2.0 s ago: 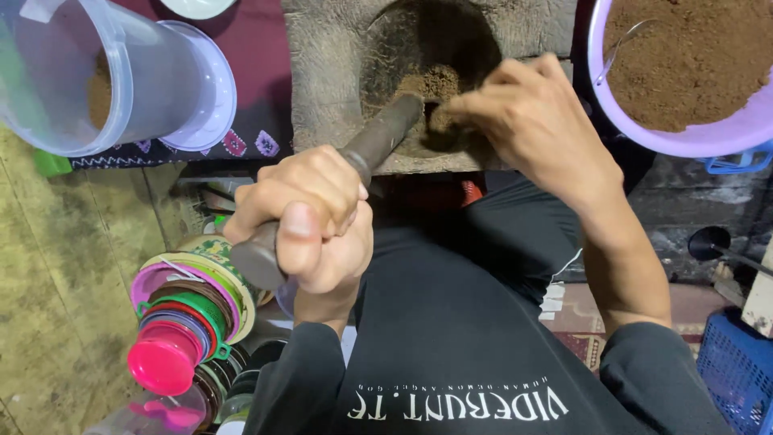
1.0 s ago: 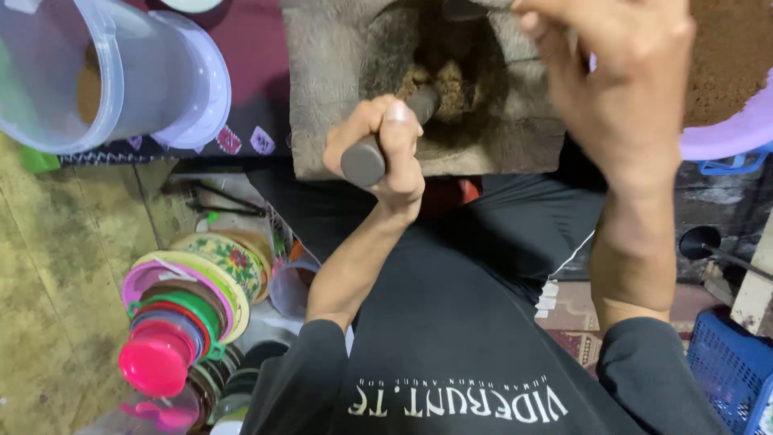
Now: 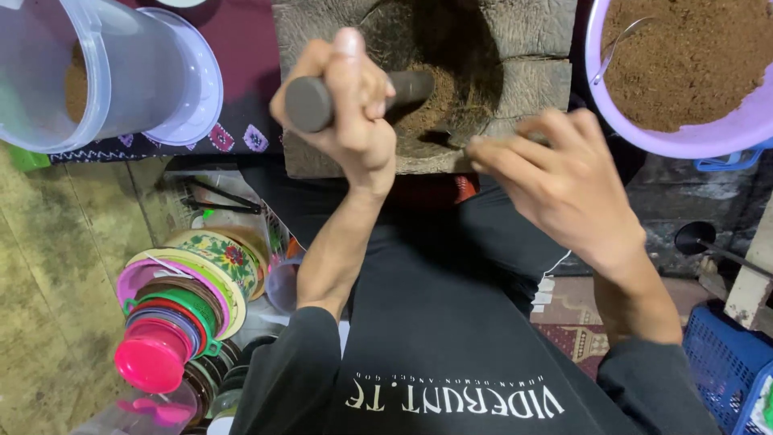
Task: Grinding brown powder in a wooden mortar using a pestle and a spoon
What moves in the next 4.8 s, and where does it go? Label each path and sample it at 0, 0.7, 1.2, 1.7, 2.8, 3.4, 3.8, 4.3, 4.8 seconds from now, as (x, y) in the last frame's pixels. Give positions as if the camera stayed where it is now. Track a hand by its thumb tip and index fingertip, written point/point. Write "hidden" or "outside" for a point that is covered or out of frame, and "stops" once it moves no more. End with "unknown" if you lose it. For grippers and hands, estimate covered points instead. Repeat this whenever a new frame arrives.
dark metal pestle: (372, 93) (384, 129) (375, 109) (335, 141) (373, 114) (342, 140) (363, 137) (374, 125) (334, 152)
metal spoon: (466, 145) (485, 18) (500, 124) (460, 64) (523, 110) (486, 33) (453, 65) (493, 150) (487, 51)
left hand: (349, 58)/(362, 103) (372, 105)/(381, 143) (359, 91)/(384, 129) (262, 164)/(301, 193) (354, 70)/(369, 120) (323, 157)/(338, 165) (326, 131)/(353, 158) (356, 89)/(374, 131) (271, 180)/(283, 191)
right hand: (483, 159)/(475, 141) (504, 17)/(497, 17) (517, 145)/(512, 132) (464, 60)/(465, 53) (546, 110)/(540, 109) (503, 23)/(501, 29) (461, 67)/(461, 56) (500, 159)/(498, 147) (498, 36)/(504, 35)

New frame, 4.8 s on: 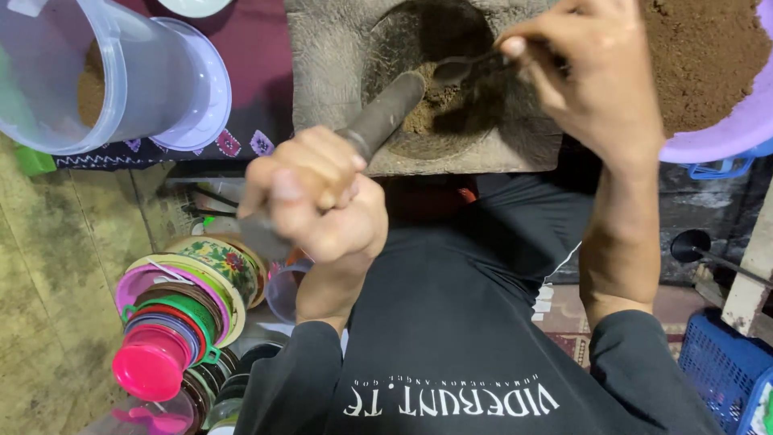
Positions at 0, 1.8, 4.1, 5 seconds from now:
dark metal pestle: (350, 145) (386, 137) (380, 135) (384, 127)
metal spoon: (493, 54) (544, 64) (536, 46) (494, 37)
left hand: (290, 170)/(300, 182) (367, 110)/(385, 153) (361, 116)/(377, 155) (350, 105)/(369, 149)
right hand: (503, 40)/(509, 39) (588, 62)/(574, 60) (568, 38)/(558, 37) (508, 41)/(506, 41)

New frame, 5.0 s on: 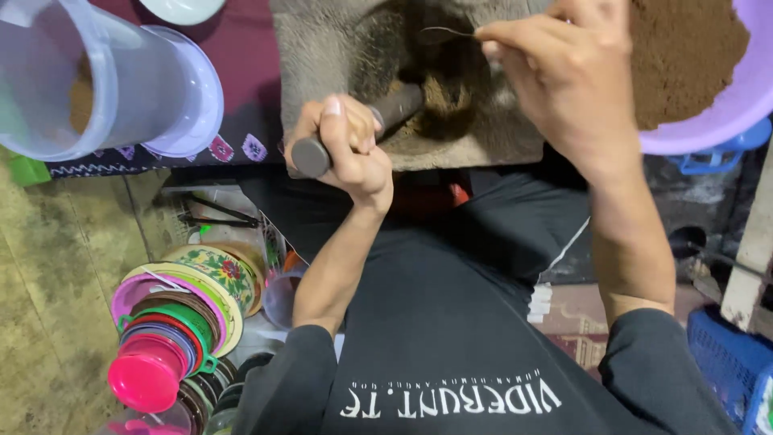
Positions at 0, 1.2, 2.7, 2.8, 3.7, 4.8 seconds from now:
dark metal pestle: (366, 123) (345, 145) (339, 172) (343, 168) (369, 132) (342, 143)
metal spoon: (471, 35) (460, 61) (453, 86) (472, 63) (475, 131) (427, 84)
left hand: (332, 102)/(352, 145) (281, 168)/(311, 193) (276, 178)/(306, 216) (307, 171)/(325, 210) (350, 99)/(372, 147) (353, 125)/(346, 171)
right hand: (484, 39)/(483, 39) (473, 57)/(472, 48) (467, 73)/(469, 78) (486, 56)/(487, 59) (492, 129)/(482, 127) (440, 76)/(438, 86)

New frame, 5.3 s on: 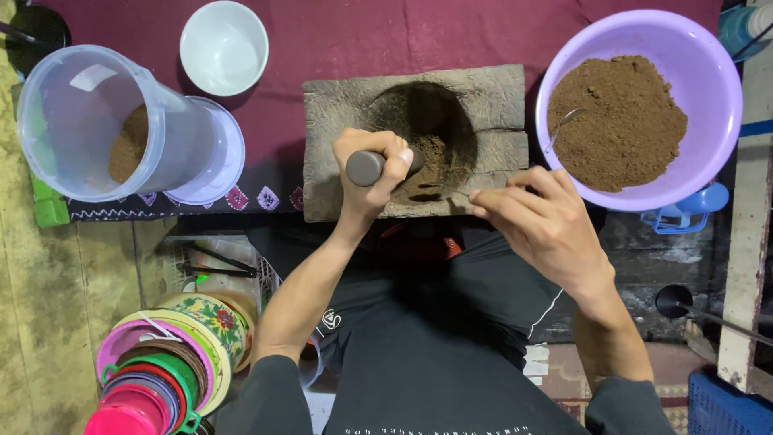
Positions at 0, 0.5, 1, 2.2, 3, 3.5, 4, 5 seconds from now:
dark metal pestle: (391, 163) (379, 170) (382, 185) (394, 164) (396, 165) (374, 170) (368, 185) (366, 189)
metal spoon: (465, 199) (461, 122) (441, 144) (477, 109) (472, 124) (465, 140) (446, 130) (458, 151)
left hand: (412, 147)/(386, 182) (400, 170)/(368, 196) (401, 176)/(377, 204) (408, 146)/(397, 182) (406, 135)/(403, 175) (366, 157)/(366, 195) (362, 167)/(365, 203) (339, 188)/(343, 213)
right hand: (482, 204)/(476, 206) (470, 124)/(474, 115) (447, 143)/(449, 134) (481, 98)/(491, 103) (477, 127)/(483, 124) (471, 129)/(473, 126) (448, 120)/(449, 119) (464, 144)/(467, 142)

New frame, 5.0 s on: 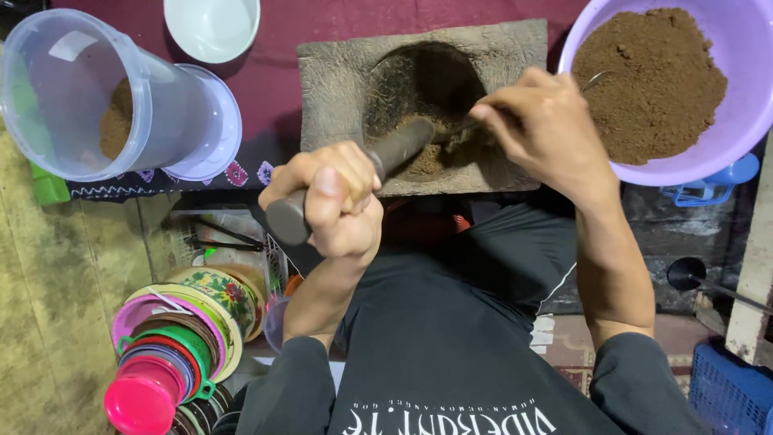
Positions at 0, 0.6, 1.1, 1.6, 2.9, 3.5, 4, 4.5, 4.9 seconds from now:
dark metal pestle: (365, 169) (367, 174) (381, 136) (354, 152) (317, 133) (317, 134) (314, 144) stops
metal spoon: (469, 121) (454, 109) (503, 130) (471, 119) (444, 146) (433, 141) (435, 139) (422, 142) (423, 140)
left hand: (334, 169)/(340, 196) (345, 158)/(351, 194) (378, 104)/(380, 152) (318, 144)/(329, 180) (201, 121)/(233, 147) (195, 149)/(238, 167) (199, 158)/(242, 174) (215, 181)/(258, 184) (214, 186)/(259, 184)
right hand: (475, 114)/(479, 111) (463, 94)/(464, 92) (521, 129)/(528, 131) (475, 117)/(484, 109) (457, 139)/(467, 143) (447, 129)/(450, 139) (443, 130)/(445, 136) (441, 134)/(436, 137) (436, 139)/(432, 141)

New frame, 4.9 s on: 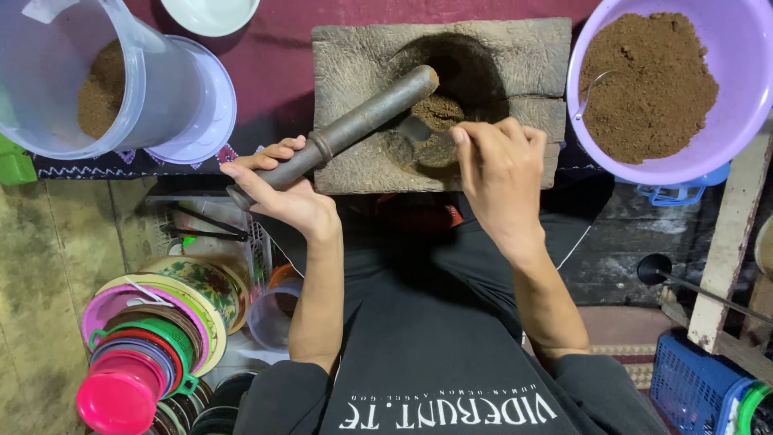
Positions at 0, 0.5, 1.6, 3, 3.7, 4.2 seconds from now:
metal spoon: (447, 133) (455, 132) (474, 124) (451, 132) (445, 124) (456, 133)
left hand: (225, 172)/(271, 172) (228, 168)/(272, 174) (234, 161)/(273, 173) stops
right hand: (462, 132)/(456, 135) (465, 127)/(460, 129) (485, 118)/(489, 124) (451, 130)/(443, 137) (452, 120)/(443, 121) (464, 133)/(456, 138)

